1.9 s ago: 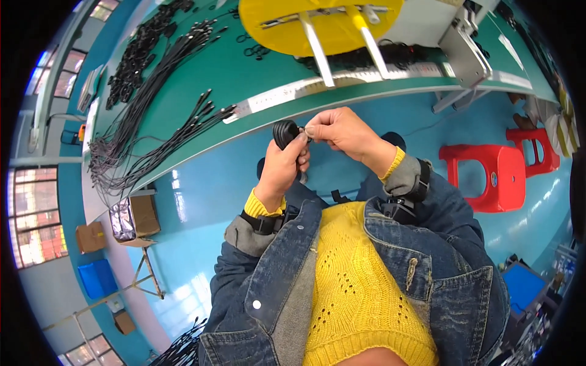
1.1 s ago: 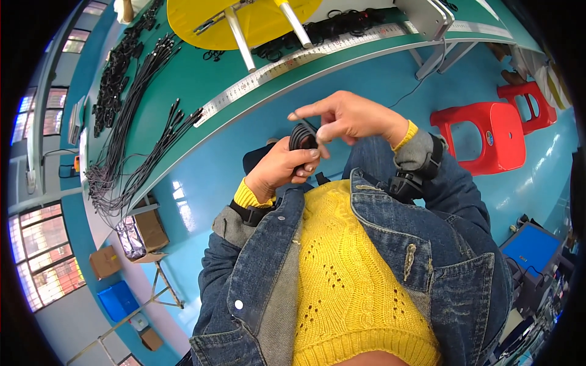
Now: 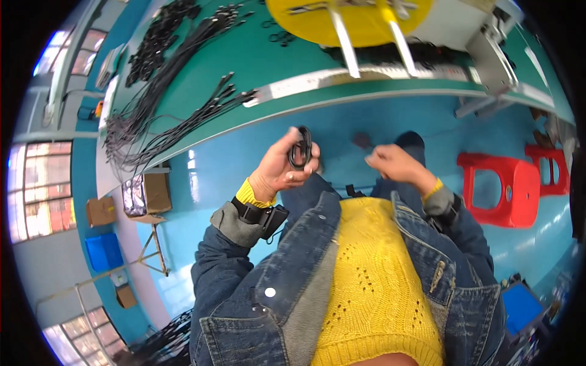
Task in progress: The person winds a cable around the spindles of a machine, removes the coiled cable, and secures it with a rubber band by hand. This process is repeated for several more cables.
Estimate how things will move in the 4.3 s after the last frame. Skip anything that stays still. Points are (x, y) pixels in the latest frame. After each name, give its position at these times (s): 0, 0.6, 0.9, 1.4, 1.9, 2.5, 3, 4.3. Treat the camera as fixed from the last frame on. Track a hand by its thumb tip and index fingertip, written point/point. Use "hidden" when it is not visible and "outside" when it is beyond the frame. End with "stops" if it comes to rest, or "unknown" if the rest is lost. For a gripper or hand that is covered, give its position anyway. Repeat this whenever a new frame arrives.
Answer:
black cable: hidden (185, 128) (173, 129) (390, 142) (414, 31) (393, 33) (415, 54) (437, 67)
left hand: (293, 130)/(311, 154) (194, 126)/(192, 120) (185, 126)/(183, 120) (369, 138)/(381, 130) (404, 39)/(401, 33) (371, 46)/(368, 38) (383, 71)/(386, 50) (437, 70)/(418, 25)
right hand: (366, 162)/(374, 171) (347, 161)/(352, 165) (346, 171)/(352, 174) (429, 149)/(439, 130) (441, 59)/(447, 56) (440, 124)/(445, 129) (426, 146)/(429, 149) (431, 80)/(452, 30)

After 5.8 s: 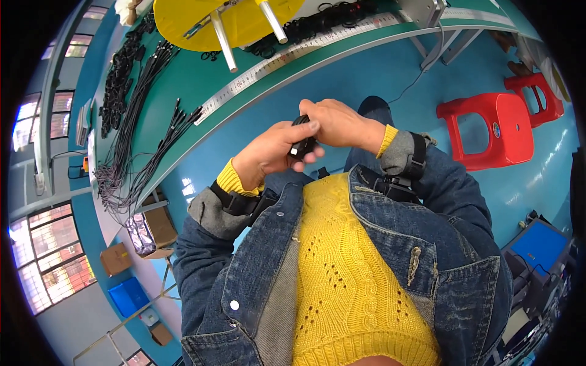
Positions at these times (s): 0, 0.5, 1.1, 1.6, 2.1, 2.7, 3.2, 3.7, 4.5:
black cable: (302, 137) (304, 139) (296, 123) (294, 88) (270, 80) (260, 113) (271, 121) hidden hidden
black rubber band: hidden hidden hidden (345, 17) (285, 69) (284, 87) (280, 117) hidden hidden
left hand: (314, 120)/(322, 136) (320, 146)/(319, 152) (310, 133)/(310, 136) (313, 92)/(314, 93) (287, 77)/(291, 77) (278, 115)/(280, 116) (291, 135)/(289, 125) (296, 142)/(292, 132) (133, 152)/(132, 148)
right hand: (309, 126)/(311, 117) (306, 131)/(301, 128) (318, 98)/(312, 88) (346, 8)/(352, 12) (293, 65)/(300, 63) (289, 101)/(283, 93) (279, 130)/(280, 113) (256, 134)/(276, 117) (272, 157)/(285, 158)

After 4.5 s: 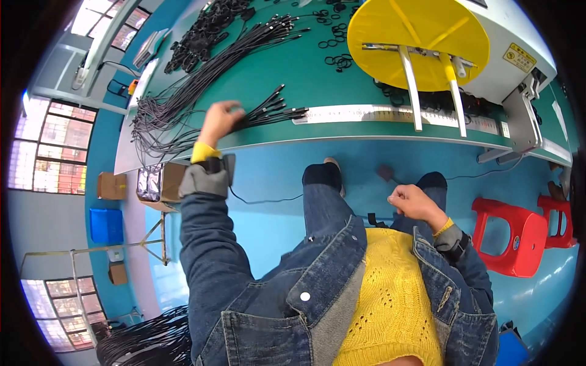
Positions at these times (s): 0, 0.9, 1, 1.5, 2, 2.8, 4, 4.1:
black cable: hidden (469, 195) (489, 195) (470, 65) (466, 62) (484, 86) (500, 99) (500, 99)
left hand: (236, 108)/(234, 103) (458, 199)/(466, 192) (477, 188)/(483, 181) (461, 70)/(459, 63) (447, 70)/(445, 63) (460, 99)/(462, 81) (499, 107)/(493, 65) (499, 107)/(494, 64)
right hand: (388, 200)/(394, 206) (481, 193)/(491, 179) (497, 186)/(509, 174) (491, 91)/(494, 95) (487, 137)/(489, 146) (467, 174)/(467, 179) (497, 117)/(511, 74) (497, 117)/(510, 74)

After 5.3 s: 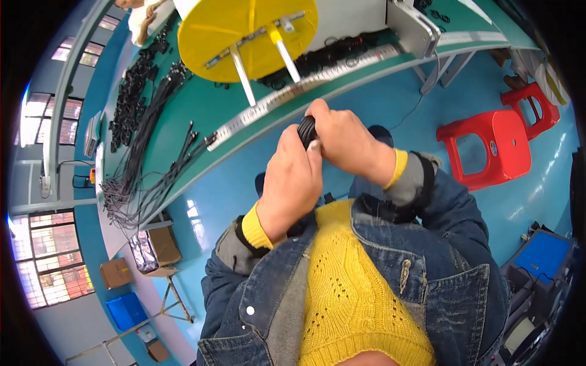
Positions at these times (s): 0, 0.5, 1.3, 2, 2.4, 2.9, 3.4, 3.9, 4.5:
black cable: (307, 133) (313, 169) (322, 159) (299, 149) (289, 147) (294, 157) (309, 166) (305, 171) (301, 176)
black rubber band: (352, 61) (352, 61) (352, 61) (354, 64) (315, 154) (321, 150) hidden hidden hidden
left hand: (316, 150)/(304, 133) (327, 166)/(328, 173) (336, 169)/(333, 169) (311, 164)/(315, 155) (304, 148)/(305, 145) (312, 159)/(313, 162) (320, 175)/(309, 156) (318, 177)/(308, 158) (314, 183)/(312, 179)
right hand: (316, 133)/(314, 114) (322, 161)/(321, 152) (326, 155)/(326, 146) (349, 67)/(354, 61) (306, 146)/(310, 152) (318, 159)/(314, 158) (304, 178)/(302, 157) (286, 167)/(297, 150) (284, 162)/(298, 157)

